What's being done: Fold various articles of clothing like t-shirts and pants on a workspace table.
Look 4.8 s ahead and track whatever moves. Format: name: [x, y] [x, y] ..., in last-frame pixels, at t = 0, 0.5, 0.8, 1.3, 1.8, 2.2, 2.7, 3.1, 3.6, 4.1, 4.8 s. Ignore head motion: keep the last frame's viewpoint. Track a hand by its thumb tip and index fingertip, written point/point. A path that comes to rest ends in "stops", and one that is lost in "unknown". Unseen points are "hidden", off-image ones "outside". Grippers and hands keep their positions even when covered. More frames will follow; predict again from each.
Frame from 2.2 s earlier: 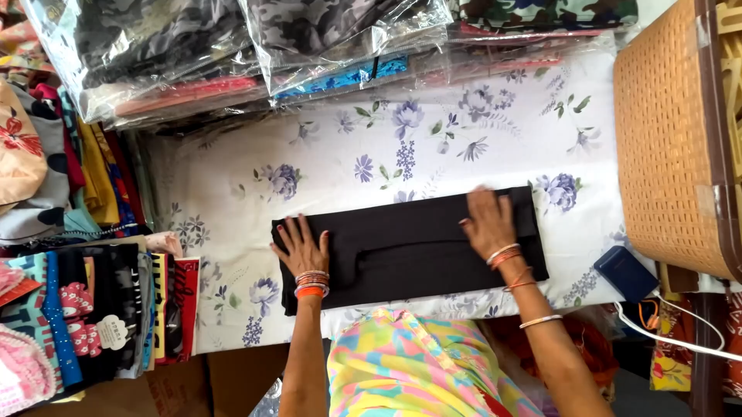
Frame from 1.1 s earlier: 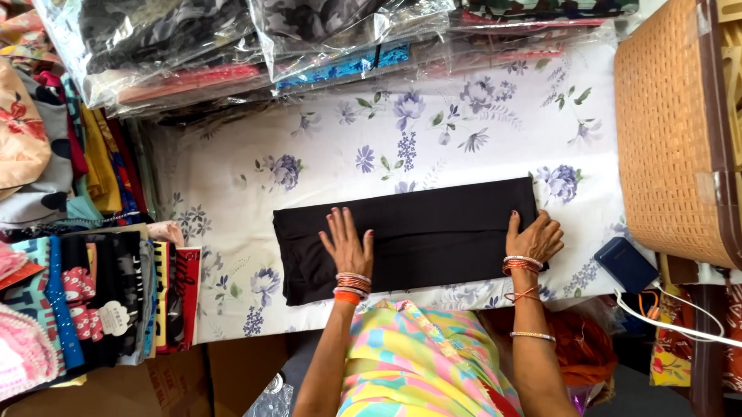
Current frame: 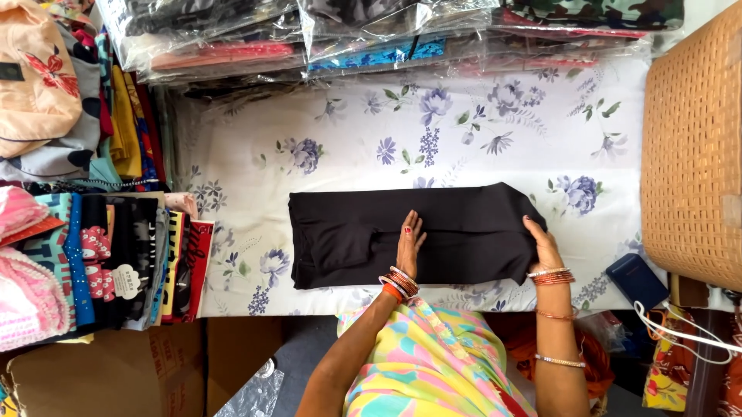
black t-shirt with red lettering: [417, 236] [364, 236] [346, 235] [345, 229] [349, 232] [360, 232] [420, 222] stops
left hand: [406, 228]/[412, 211] [333, 259]/[338, 240] [267, 308]/[271, 289] [327, 297]/[332, 293] [418, 281]/[410, 258] [420, 271]/[428, 255] [484, 262]/[492, 248] [411, 238]/[404, 209] [388, 237]/[370, 221] [366, 190]/[359, 185] [411, 233]/[400, 204]
right hand: [527, 218]/[521, 215] [380, 217]/[384, 203] [316, 232]/[323, 215] [301, 243]/[299, 222] [402, 196]/[419, 182] [411, 192]/[423, 182] [474, 179]/[486, 173] [458, 226]/[473, 195] [455, 241]/[461, 211] [443, 209]/[458, 179] [414, 236]/[419, 205]

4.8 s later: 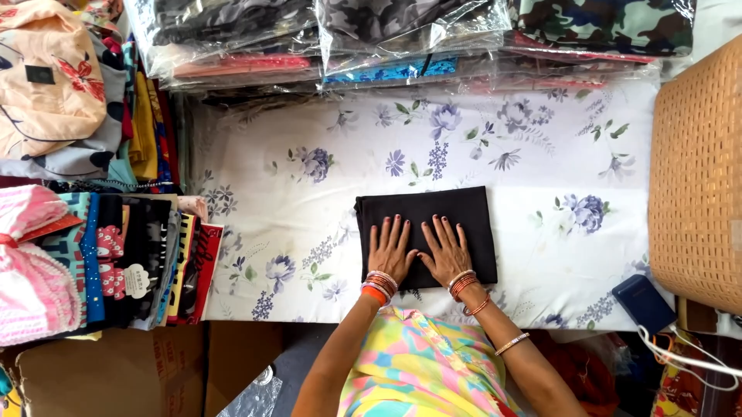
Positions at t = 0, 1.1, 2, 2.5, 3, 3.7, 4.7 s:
black t-shirt with red lettering: [425, 237] [427, 236] [425, 239] [392, 245] [383, 237] [335, 245] [258, 269]
left hand: [416, 250]/[406, 220] [384, 298]/[379, 269] [394, 243]/[386, 219] [331, 256]/[337, 238] [313, 227]/[334, 204] [299, 263]/[305, 244] [163, 288]/[188, 262]
right hand: [419, 253]/[425, 222] [488, 269]/[498, 245] [473, 241]/[485, 239] [400, 228]/[417, 209] [397, 225]/[399, 214] [304, 265]/[304, 245] [310, 247]/[305, 243]

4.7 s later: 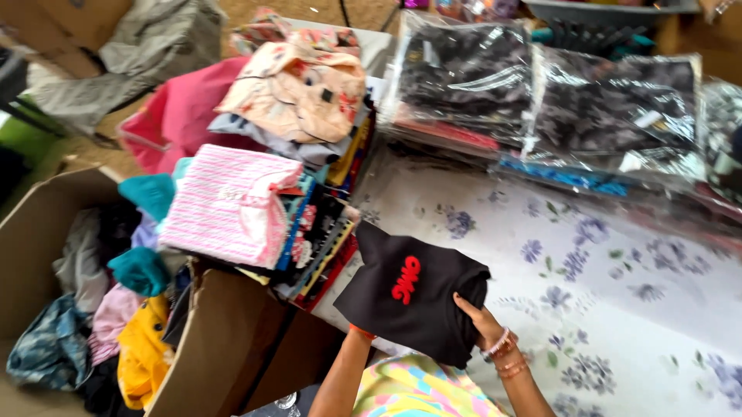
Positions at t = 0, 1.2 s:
black t-shirt with red lettering: [412, 294] [245, 182]
left hand: [342, 272]/[367, 262] [177, 165]/[163, 143]
right hand: [457, 298]/[447, 293] [284, 200]/[284, 195]

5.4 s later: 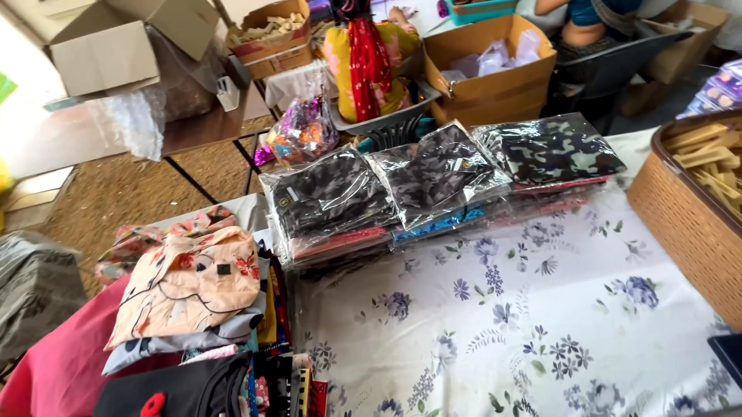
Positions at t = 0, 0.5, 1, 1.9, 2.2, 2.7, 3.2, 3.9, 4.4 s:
grey cargo pants: hidden hidden hidden [512, 350] [506, 337] [539, 335] [551, 329] [515, 353] [515, 326]

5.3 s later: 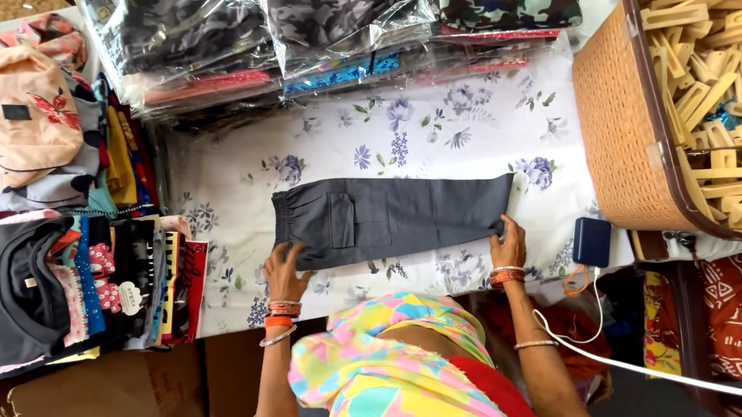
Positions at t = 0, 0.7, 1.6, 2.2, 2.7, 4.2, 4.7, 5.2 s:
grey cargo pants: [392, 220] [398, 228] [358, 236] [373, 237] [377, 238] [384, 235] stops
left hand: [300, 272]/[293, 245] [310, 263]/[306, 263] [344, 289]/[340, 278] [312, 286]/[277, 288] [302, 294]/[265, 285] [355, 234]/[340, 205] [360, 232]/[336, 202] [362, 233]/[338, 203]
right hand: [494, 236]/[501, 217] [499, 240]/[499, 223] [269, 273]/[236, 249] [513, 221]/[542, 217] [521, 220]/[537, 217] [469, 200]/[490, 178] [462, 194]/[478, 169] [497, 186]/[519, 165]

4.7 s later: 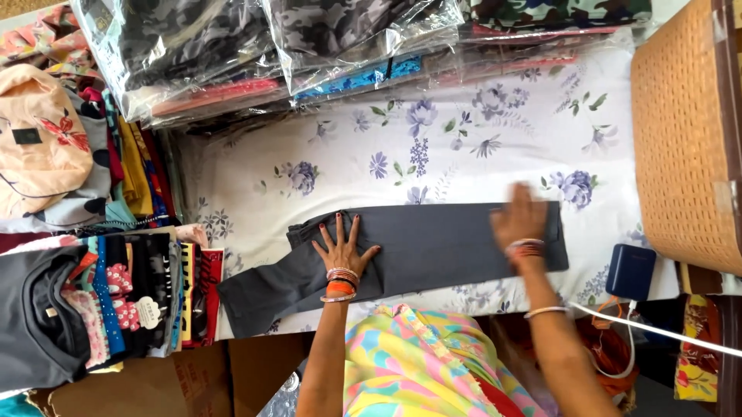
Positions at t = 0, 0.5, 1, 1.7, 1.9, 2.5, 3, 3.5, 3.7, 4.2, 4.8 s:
grey cargo pants: [406, 250] [406, 250] [406, 250] [406, 250] [395, 246] [394, 251] [430, 254] [423, 245] stops
left hand: [380, 249]/[356, 217] [383, 248]/[358, 216] [393, 272]/[381, 243] [319, 280]/[308, 269] [259, 314]/[235, 333] [252, 309]/[247, 312] [425, 274]/[427, 255] [316, 298]/[297, 282] [313, 297]/[295, 280] [315, 298]/[289, 288] [315, 256]/[302, 236]
right hand: [492, 213]/[511, 186] [531, 205]/[558, 182] [409, 265]/[410, 234] [528, 232]/[553, 208] [524, 231]/[548, 207] [516, 231]/[543, 211] [544, 247]/[518, 232] [547, 249]/[552, 241] [555, 235]/[567, 225] [543, 245]/[568, 223] [543, 221]/[548, 203]

